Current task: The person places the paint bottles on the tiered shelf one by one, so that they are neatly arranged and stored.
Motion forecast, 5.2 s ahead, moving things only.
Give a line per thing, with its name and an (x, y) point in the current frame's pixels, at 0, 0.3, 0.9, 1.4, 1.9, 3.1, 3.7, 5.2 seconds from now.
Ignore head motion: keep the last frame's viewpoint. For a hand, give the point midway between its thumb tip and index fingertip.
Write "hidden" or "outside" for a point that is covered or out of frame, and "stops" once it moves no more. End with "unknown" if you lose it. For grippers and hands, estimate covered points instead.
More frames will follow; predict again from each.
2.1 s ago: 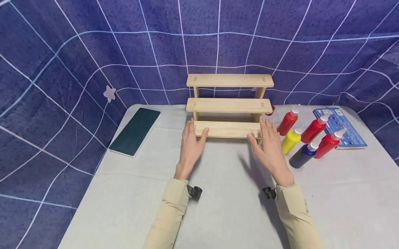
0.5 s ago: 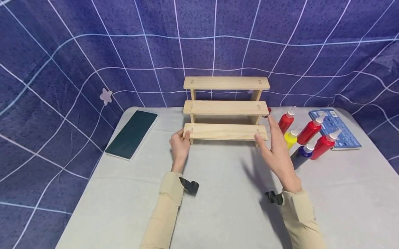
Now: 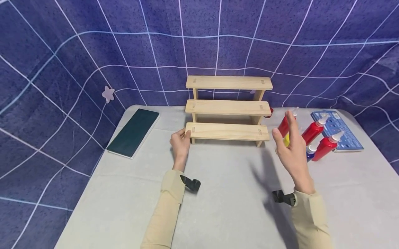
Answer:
large red paint bottle: (325, 147) (325, 147) (325, 147) (325, 147) (325, 147) (324, 146) (333, 140) (297, 124)
right hand: (276, 120) (293, 116) (332, 116) (351, 127) (334, 137) (317, 147) (329, 138) (297, 122)

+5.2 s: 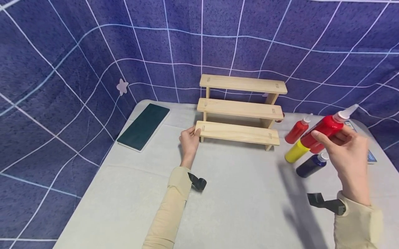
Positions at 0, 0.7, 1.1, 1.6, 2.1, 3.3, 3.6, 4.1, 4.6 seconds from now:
large red paint bottle: (325, 129) (294, 124) (284, 117) (277, 108) (272, 100) (267, 98) stops
right hand: (312, 127) (284, 122) (275, 115) (268, 105) (264, 98) (260, 95) (260, 95) (271, 91) (295, 95)

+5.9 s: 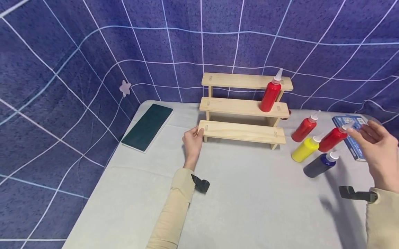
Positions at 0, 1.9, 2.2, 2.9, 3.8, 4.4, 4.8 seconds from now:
large red paint bottle: (333, 139) (354, 134) (361, 129) hidden (287, 124) (267, 118) (256, 108)
right hand: (355, 127) (348, 131) (355, 125) unknown

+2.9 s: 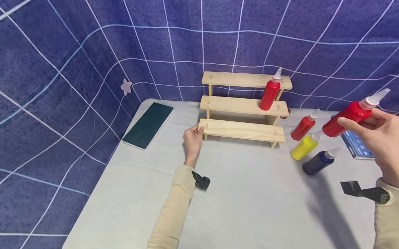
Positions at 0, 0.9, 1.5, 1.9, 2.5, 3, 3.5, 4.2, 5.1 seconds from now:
large red paint bottle: hidden (286, 122) (266, 116) (256, 107) (248, 96) (246, 93) stops

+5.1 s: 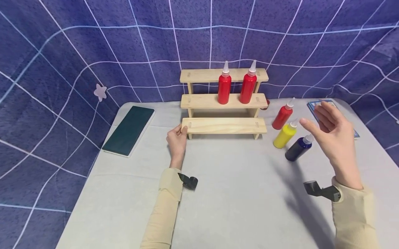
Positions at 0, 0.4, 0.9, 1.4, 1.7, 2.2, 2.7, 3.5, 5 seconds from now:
dark blue paint bottle: (298, 149) (298, 149) (299, 149) (302, 149) (308, 147) (298, 143) (282, 137) (259, 119) (254, 115)
right hand: (306, 112) (312, 128) (295, 146) (297, 148) (303, 147) (293, 142) (275, 135) (251, 116) (257, 109)

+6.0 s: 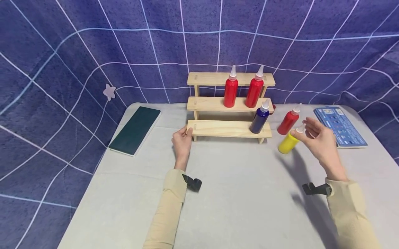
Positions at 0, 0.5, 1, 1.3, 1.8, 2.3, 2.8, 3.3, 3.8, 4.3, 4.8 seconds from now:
yellow paint bottle: (289, 142) (289, 141) (287, 141) (280, 139) (263, 132) (242, 126) (239, 121) stops
right hand: (295, 124) (286, 137) (282, 137) (274, 137) (256, 129) (235, 123) (232, 119) (232, 117) (236, 111) (260, 102) (302, 98)

